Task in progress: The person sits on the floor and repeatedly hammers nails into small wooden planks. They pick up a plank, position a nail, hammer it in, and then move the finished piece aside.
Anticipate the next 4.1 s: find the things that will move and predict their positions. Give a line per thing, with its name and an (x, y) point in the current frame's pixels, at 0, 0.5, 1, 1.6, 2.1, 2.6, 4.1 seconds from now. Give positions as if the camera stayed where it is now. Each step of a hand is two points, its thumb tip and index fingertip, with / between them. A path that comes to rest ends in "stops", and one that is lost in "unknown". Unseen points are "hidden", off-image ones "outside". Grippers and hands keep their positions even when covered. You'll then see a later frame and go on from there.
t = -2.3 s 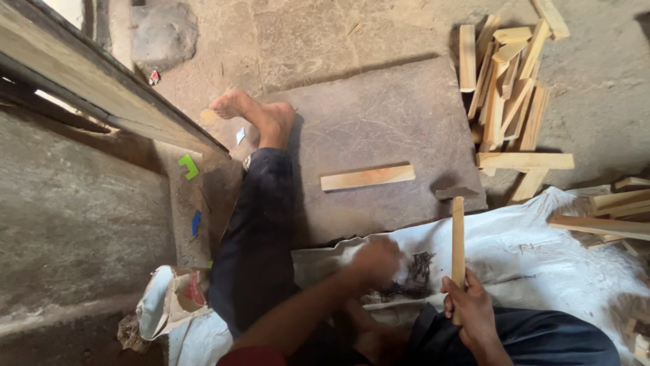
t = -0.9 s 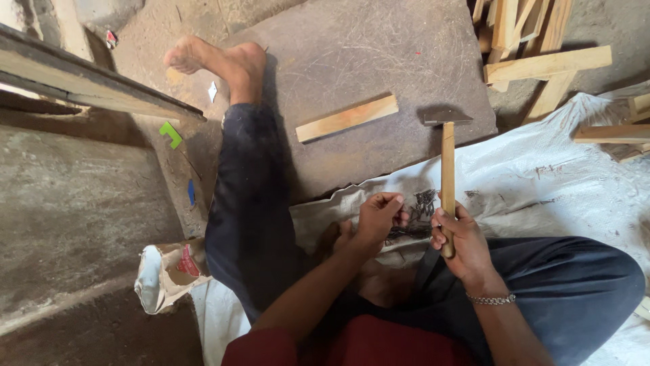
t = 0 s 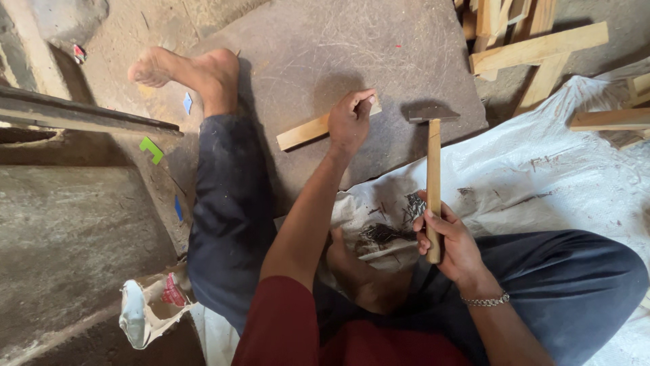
wooden-handled hammer: (434, 178) (433, 178) (434, 177) (406, 119) (451, 85) (435, 159) (408, 152)
left hand: (373, 98)/(373, 92) (371, 100)/(371, 93) (371, 100)/(372, 94) (372, 104)/(350, 72) (364, 109)/(344, 72) (363, 107)/(354, 77) (370, 193)/(366, 186)
right hand: (429, 211)/(419, 195) (439, 203)/(432, 183) (436, 204)/(436, 179) (409, 178)/(424, 151) (432, 171)/(462, 142) (430, 206)/(447, 175) (412, 194)/(426, 160)

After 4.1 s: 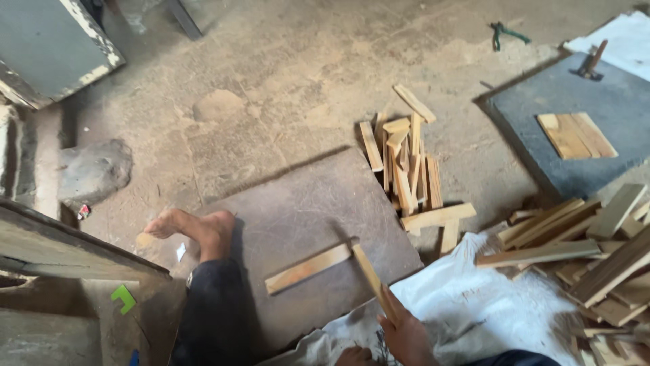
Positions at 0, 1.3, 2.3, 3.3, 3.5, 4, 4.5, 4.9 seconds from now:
wooden-handled hammer: (372, 278) (385, 293) (378, 288) (380, 248) (368, 275) (391, 298) (397, 311) (388, 306)
short pale wooden plank: (309, 268) (309, 268) (309, 268) (309, 268) (309, 268) (310, 256) (547, 226) (627, 270)
left hand: (342, 321)/(338, 314) (334, 247)/(334, 241) (338, 246)/(337, 239) (327, 252)/(312, 223) (327, 251)/(312, 224) (300, 267)/(302, 249) (534, 247)/(537, 241) (439, 242)/(432, 232)
right hand: (379, 315)/(387, 284) (384, 333)/(396, 303) (380, 328)/(391, 295) (372, 301)/(386, 275) (377, 323)/(379, 290) (390, 336)/(399, 310) (392, 326)/(396, 299) (383, 326)/(390, 301)

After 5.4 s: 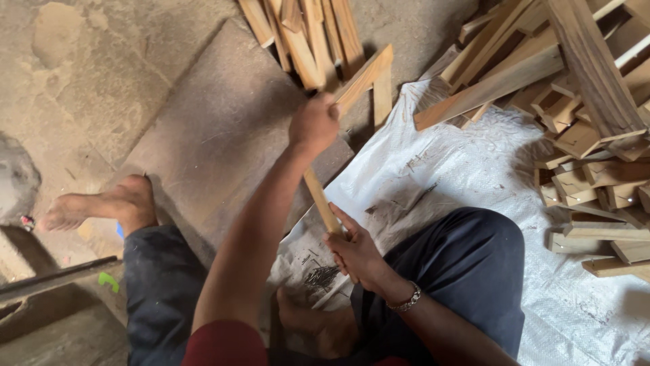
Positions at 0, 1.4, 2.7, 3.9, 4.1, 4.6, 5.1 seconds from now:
wooden-handled hammer: (322, 203) (293, 210) (326, 227) (266, 214) (244, 208) (247, 193) (310, 219)
short wooden plank with dark grain: (355, 87) (221, 228) stops
left hand: (338, 111)/(333, 105) (337, 309)/(340, 289) (259, 187)/(256, 181) (261, 189)/(234, 173) (261, 190)/(232, 173) (257, 196)/(225, 176) (254, 195)/(232, 175)
right hand: (324, 240)/(332, 207) (310, 251)/(305, 219) (330, 263)/(337, 226) (288, 255)/(279, 222) (277, 258)/(262, 231) (279, 252)/(269, 224) (330, 263)/(322, 231)

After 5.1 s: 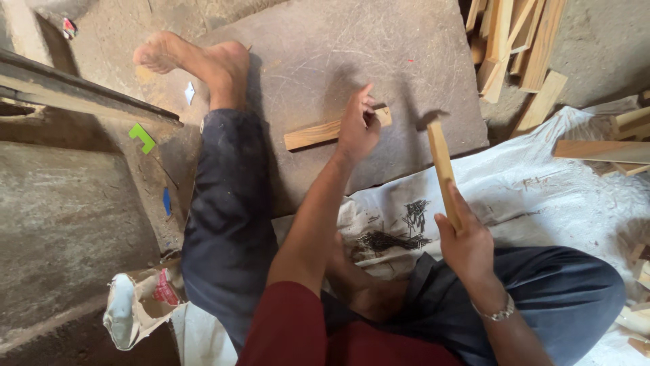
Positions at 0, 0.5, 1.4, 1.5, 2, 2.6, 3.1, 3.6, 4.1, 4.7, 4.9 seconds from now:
wooden-handled hammer: (443, 168) (453, 179) (421, 169) (421, 170) (428, 183) (436, 186) (437, 181) (435, 178) (418, 145) (454, 146) (412, 153)
short wooden plank with dark grain: (334, 129) (381, 96) (332, 140) stops
small dark nail: hidden hidden hidden hidden hidden (395, 225) (379, 114) (378, 114) (373, 122) stops
left hand: (374, 116)/(371, 83) (385, 83)/(365, 58) (391, 248)/(403, 241) (390, 250)/(399, 244) (400, 244)/(401, 240) (396, 228)/(398, 220) (377, 115)/(379, 108) (376, 116)/(378, 110) (376, 126)/(363, 92) (364, 128)/(352, 92) (363, 130)/(351, 94)
right hand: (436, 218)/(452, 186) (441, 222)/(463, 191) (414, 209)/(431, 173) (414, 210)/(432, 175) (424, 225)/(443, 189) (429, 228)/(447, 195) (429, 227)/(450, 191) (427, 225)/(449, 191) (417, 203)/(434, 173) (432, 200)/(457, 185) (420, 207)/(423, 176)

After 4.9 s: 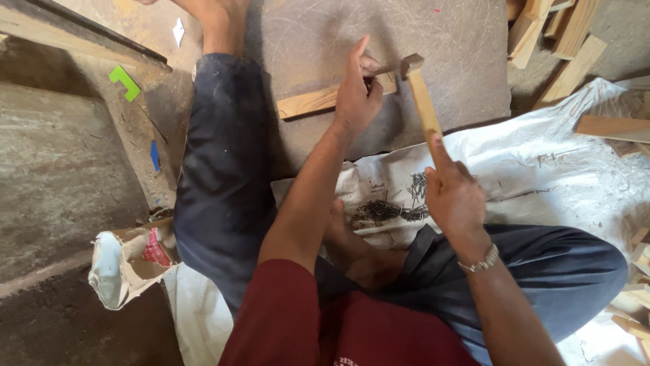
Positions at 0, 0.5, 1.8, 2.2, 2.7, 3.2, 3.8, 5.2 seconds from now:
wooden-handled hammer: (427, 114) (462, 148) (472, 112) (457, 157) (470, 158) (481, 111) (457, 146) (460, 147)
short wooden plank with dark grain: (332, 97) (361, 80) outside stops
short yellowish wooden plank: (572, 71) (572, 71) (626, 56) outside (434, 93) (387, 113) stops
small dark nail: hidden hidden hidden hidden hidden hidden (408, 188) (414, 82)
left hand: (372, 86)/(362, 41) (347, 99)/(348, 65) (586, 83)/(561, 71) (638, 4)/(614, 18) (402, 102)/(409, 69) (408, 222)/(415, 207) (409, 192)/(410, 189) (414, 83)/(417, 75)
right hand: (430, 174)/(436, 139) (445, 197)/(468, 166) (448, 191)/(444, 176) (449, 183)/(459, 150) (458, 191)/(476, 160) (458, 165)/(488, 131) (446, 195)/(470, 158) (446, 196)/(469, 162)

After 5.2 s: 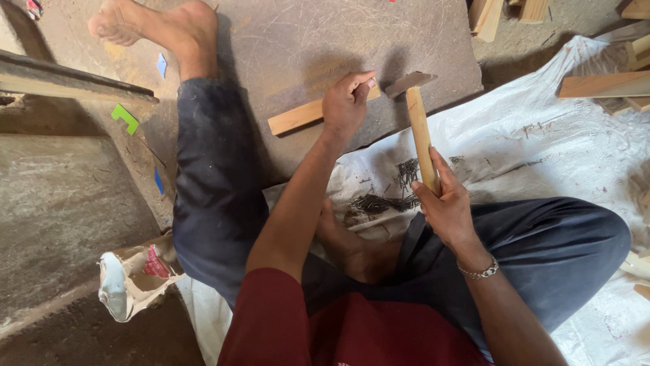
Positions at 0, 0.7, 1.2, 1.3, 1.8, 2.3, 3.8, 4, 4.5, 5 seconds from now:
wooden-handled hammer: (421, 137) (401, 116) (431, 113) (397, 120) (436, 138) (438, 138) (425, 137) stops
short yellowish wooden plank: (319, 110) (319, 110) (319, 110) (319, 110) (301, 124) (338, 81) (317, 101) stops
small dark nail: hidden hidden hidden hidden hidden hidden (393, 197) (382, 168) (362, 71) (367, 72)
left hand: (372, 82)/(373, 73) (369, 91)/(352, 53) (356, 93)/(337, 52) (357, 94)/(338, 52) (365, 98)/(357, 75) (291, 63)/(278, 57) (395, 200)/(394, 196) (385, 170)/(385, 161) (364, 73)/(362, 60) (368, 74)/(367, 65)
right hand: (413, 186)/(433, 150) (404, 173)/(414, 136) (413, 174)/(438, 149) (404, 177)/(409, 139) (425, 184)/(446, 151) (424, 180)/(448, 146) (421, 186)/(441, 149) stops

